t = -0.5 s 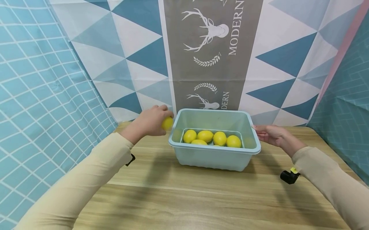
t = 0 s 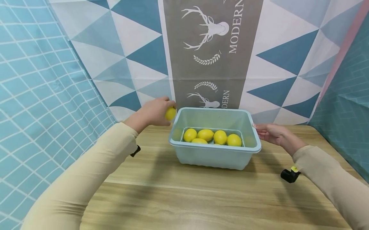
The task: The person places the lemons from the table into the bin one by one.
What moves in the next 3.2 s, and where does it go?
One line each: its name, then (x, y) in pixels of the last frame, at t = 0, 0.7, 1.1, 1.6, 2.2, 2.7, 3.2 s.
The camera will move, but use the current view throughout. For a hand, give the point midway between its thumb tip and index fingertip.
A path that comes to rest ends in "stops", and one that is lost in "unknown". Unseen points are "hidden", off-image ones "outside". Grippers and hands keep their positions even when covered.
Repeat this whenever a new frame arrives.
yellow lemon: (171, 114) (182, 111) (191, 107) (198, 110) (202, 120) hidden hidden
left hand: (168, 116) (180, 113) (189, 111) (198, 112) (205, 121) (199, 118) (179, 118)

